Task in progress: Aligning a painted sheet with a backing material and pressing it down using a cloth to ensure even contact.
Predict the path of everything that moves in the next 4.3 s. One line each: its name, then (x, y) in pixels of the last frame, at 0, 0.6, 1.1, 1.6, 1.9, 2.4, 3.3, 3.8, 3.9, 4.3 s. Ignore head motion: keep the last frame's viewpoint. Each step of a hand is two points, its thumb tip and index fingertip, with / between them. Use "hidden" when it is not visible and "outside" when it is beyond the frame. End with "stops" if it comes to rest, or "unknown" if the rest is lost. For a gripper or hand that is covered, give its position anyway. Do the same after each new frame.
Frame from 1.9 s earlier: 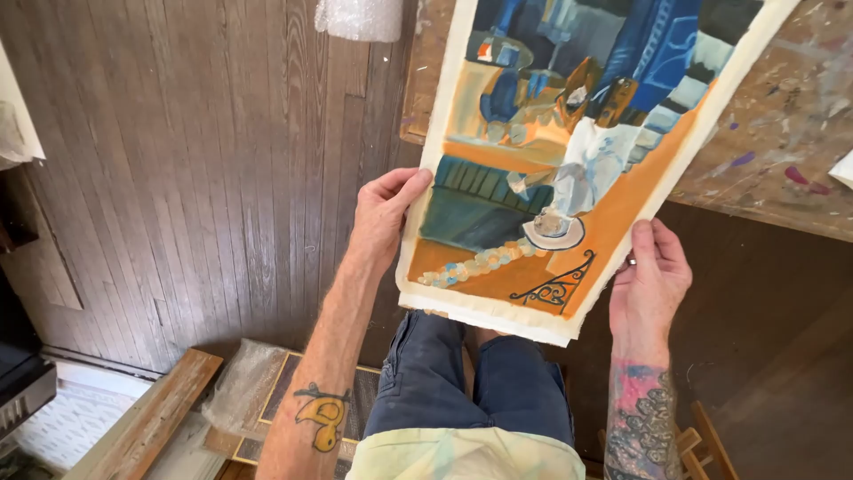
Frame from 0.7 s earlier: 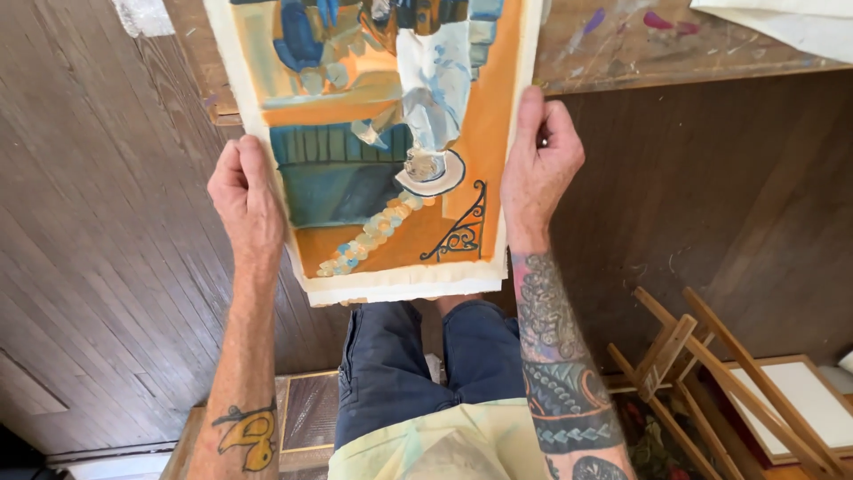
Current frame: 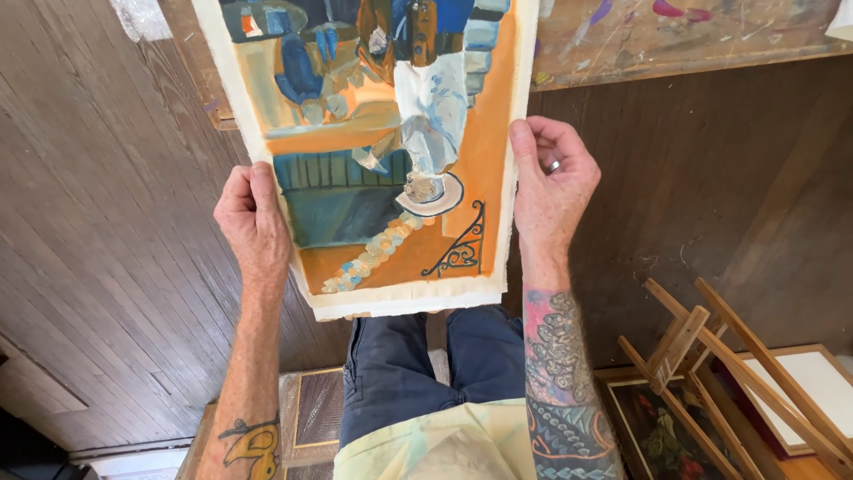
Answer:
painted canvas sheet: (380, 140) (376, 129) (391, 138) (402, 112) (389, 109) (387, 111) (389, 113) (383, 114) (401, 101) (402, 115)
left hand: (256, 165)/(270, 195) (271, 154)/(253, 164) (506, 115)/(513, 118) (440, 167)/(514, 114) (436, 173)/(514, 114) (438, 169)/(513, 118) (433, 173)/(508, 121) (459, 103)/(513, 80) (513, 64)/(540, 51) (511, 74)/(503, 82)
right hand: (516, 120)/(524, 119) (513, 121)/(510, 123) (508, 130)/(500, 131) (495, 135)/(508, 135) (490, 137)/(501, 136) (485, 153)/(493, 155) (481, 177)/(487, 191) (492, 167)/(503, 149) (502, 130)/(514, 129) (511, 134)/(515, 134)

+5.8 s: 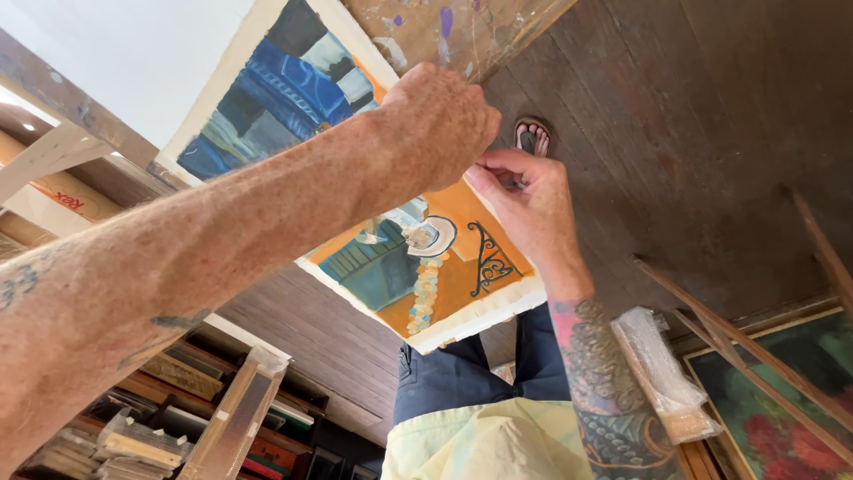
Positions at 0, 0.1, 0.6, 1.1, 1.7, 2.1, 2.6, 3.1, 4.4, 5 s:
painted canvas sheet: (367, 193) (368, 192) (375, 195) (372, 194) (372, 194) (375, 191) (373, 192) (373, 197) (355, 211) (350, 201)
white backing board: (133, 60) (134, 54) (129, 38) (132, 36) (126, 29) (128, 24) (127, 25) (133, 39) (150, 87) (154, 132)
left hand: (443, 146)/(461, 136) (454, 143)/(469, 129) (457, 156)/(471, 128) (471, 141)/(472, 129) (459, 154)/(474, 133) (471, 164)/(478, 130) (468, 160)/(474, 130) (475, 153)/(466, 134) (433, 206)/(478, 151) (297, 282)/(290, 272)
right hand: (465, 168)/(465, 168) (468, 168)/(463, 175) (468, 173)/(459, 161) (481, 201)/(484, 193) (482, 192)/(479, 195) (482, 194)/(479, 190) (497, 209)/(497, 210) (470, 199)/(470, 193) (469, 179)/(473, 198) (464, 134)/(461, 159)

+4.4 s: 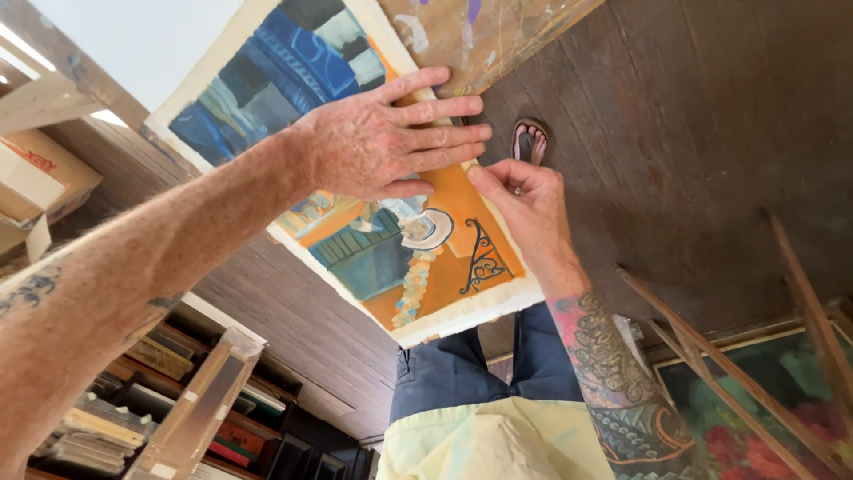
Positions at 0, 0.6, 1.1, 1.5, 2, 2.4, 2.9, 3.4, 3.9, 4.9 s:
painted canvas sheet: (353, 193) (348, 183) (363, 190) (356, 195) (364, 193) (365, 192) (368, 190) (364, 193) (372, 190) (377, 179)
white backing board: (147, 40) (145, 90) hidden hidden hidden hidden hidden hidden hidden hidden
left hand: (434, 195)/(486, 143) (285, 262)/(278, 252) (282, 232)/(314, 245) (276, 233)/(310, 251) (279, 227)/(308, 244) (282, 228)/(313, 244) (286, 232)/(318, 238) (299, 244)/(315, 250) (302, 241)/(318, 249) (309, 233)/(320, 238)
right hand: (472, 171)/(474, 190) (472, 124)/(466, 150) (472, 98)/(482, 135) (473, 76)/(468, 127) (463, 75)/(481, 133) (452, 105)/(460, 129) (445, 105)/(451, 134) (462, 147)/(463, 141) (476, 139)/(469, 133) (477, 136)/(458, 139)

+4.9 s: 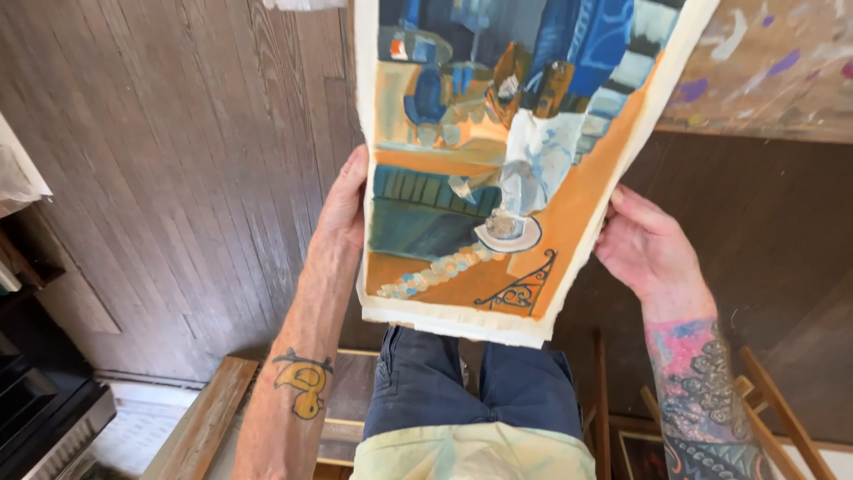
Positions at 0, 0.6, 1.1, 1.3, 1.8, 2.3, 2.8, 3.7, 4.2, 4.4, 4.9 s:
painted canvas sheet: (490, 160) (495, 148) (490, 153) (489, 138) (500, 146) (509, 133) (508, 136) (506, 142) (494, 131) stops
left hand: (370, 155)/(374, 166) (355, 79)/(368, 101) (368, 70)/(382, 74) outside outside/(390, 7) outside outside outside/(374, 0) outside outside outside
right hand: (611, 196)/(588, 184) (666, 135)/(639, 128) (653, 127)/(635, 119) (708, 55)/(680, 63) (693, 61)/(667, 53) outside/(709, 3) outside/(714, 2) outside outside outside (716, 15)/(704, 6)

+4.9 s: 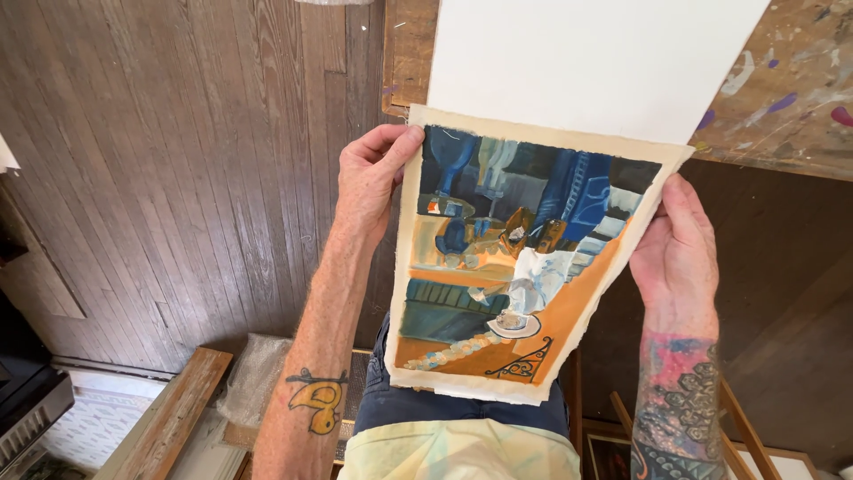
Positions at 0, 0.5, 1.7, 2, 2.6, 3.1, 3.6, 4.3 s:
white backing board: (586, 61) (585, 63) (582, 91) (580, 83) (579, 90) (576, 83) (578, 78) (581, 73)
left hand: (418, 132)/(422, 138) (413, 131)/(424, 139) (419, 144)/(423, 144) (418, 137)/(420, 146) (412, 158)/(430, 158) (420, 146)/(434, 150) (422, 147)/(412, 172) (419, 129)/(428, 140)
right hand: (671, 183)/(664, 171) (670, 178)/(649, 156) (662, 189)/(643, 169) (664, 189)/(656, 191) (678, 196)/(653, 182) (655, 210)/(638, 205) (653, 211)/(632, 202) (670, 185)/(646, 171)

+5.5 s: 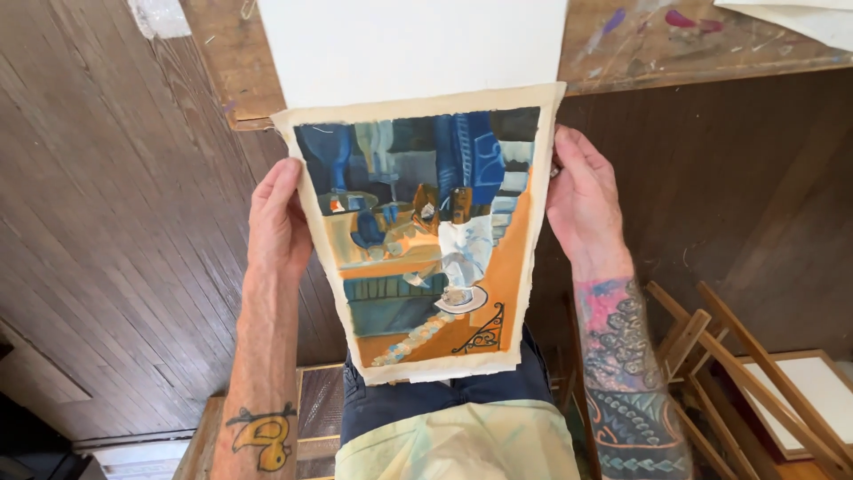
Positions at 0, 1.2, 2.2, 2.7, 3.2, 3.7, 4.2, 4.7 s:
left hand: (295, 164)/(306, 167) (284, 124)/(299, 139) (284, 120)/(300, 128) (283, 115)/(300, 127) (278, 175)/(307, 164) (301, 158)/(307, 162) (282, 159)/(299, 163) (283, 145)/(295, 153)
right hand: (561, 133)/(550, 131) (554, 84)/(540, 88) (557, 94)/(543, 94) (555, 92)/(536, 87) (566, 125)/(552, 124) (549, 121)/(536, 120) (546, 125)/(527, 127) (565, 98)/(557, 95)

